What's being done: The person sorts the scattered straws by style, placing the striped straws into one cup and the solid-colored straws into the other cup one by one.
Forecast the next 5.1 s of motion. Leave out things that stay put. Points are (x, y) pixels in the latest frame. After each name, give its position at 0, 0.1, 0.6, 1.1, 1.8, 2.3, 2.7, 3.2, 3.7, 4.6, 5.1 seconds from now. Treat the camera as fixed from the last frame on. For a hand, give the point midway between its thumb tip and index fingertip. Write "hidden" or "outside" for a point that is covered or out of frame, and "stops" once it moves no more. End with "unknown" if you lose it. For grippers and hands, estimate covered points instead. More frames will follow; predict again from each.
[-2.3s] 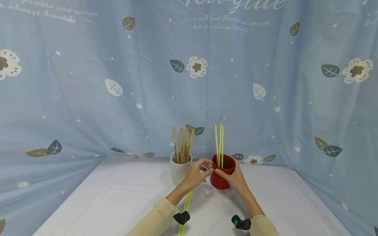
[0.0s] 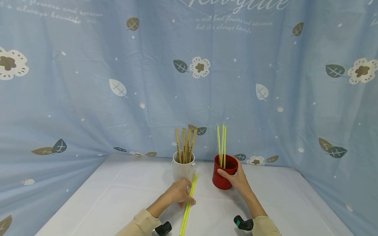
yellow-green straw: (187, 206) (187, 206) (188, 207) (189, 206) (193, 207) (194, 206) (196, 204) (196, 198) (198, 191) (208, 170) (209, 161)
left hand: (192, 198) (192, 198) (192, 197) (191, 196) (195, 200) (197, 198) (198, 195) (199, 187) (202, 177) (210, 157) (209, 149)

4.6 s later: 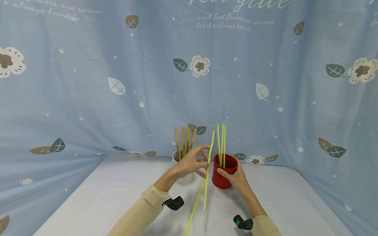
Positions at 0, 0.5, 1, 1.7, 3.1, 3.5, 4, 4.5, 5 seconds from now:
yellow-green straw: (208, 170) (209, 161) (211, 147) (214, 133) (228, 149) (229, 152) (228, 152) stops
left hand: (210, 157) (209, 149) (210, 141) (213, 129) (228, 147) stops

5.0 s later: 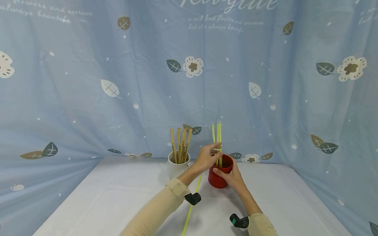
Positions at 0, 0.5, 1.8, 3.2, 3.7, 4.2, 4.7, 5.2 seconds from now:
left hand: (222, 149) (215, 148) (198, 162) (200, 190) (198, 195) (198, 197) (198, 199) (198, 200)

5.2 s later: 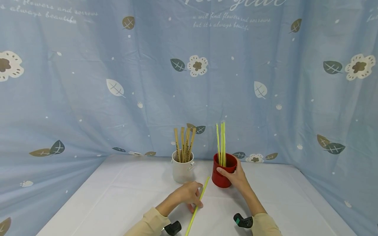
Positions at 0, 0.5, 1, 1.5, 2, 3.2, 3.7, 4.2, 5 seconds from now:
yellow-green straw: (197, 206) (197, 206) (197, 206) (196, 205) (195, 205) (197, 198) (199, 191) (200, 183) (203, 174)
left hand: (201, 199) (200, 205) (197, 205) (197, 204) (198, 201) (201, 189) (202, 181) (202, 175) (203, 171)

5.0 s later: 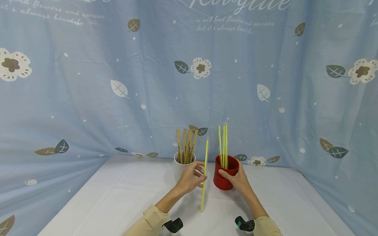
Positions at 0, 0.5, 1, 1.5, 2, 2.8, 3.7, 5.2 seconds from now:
yellow-green straw: (204, 176) (207, 170) (208, 161) (211, 150) (209, 139) (214, 136) (218, 144) (218, 153)
left hand: (205, 173) (207, 169) (208, 161) (211, 151) (209, 140) (214, 135) (218, 147) (218, 152)

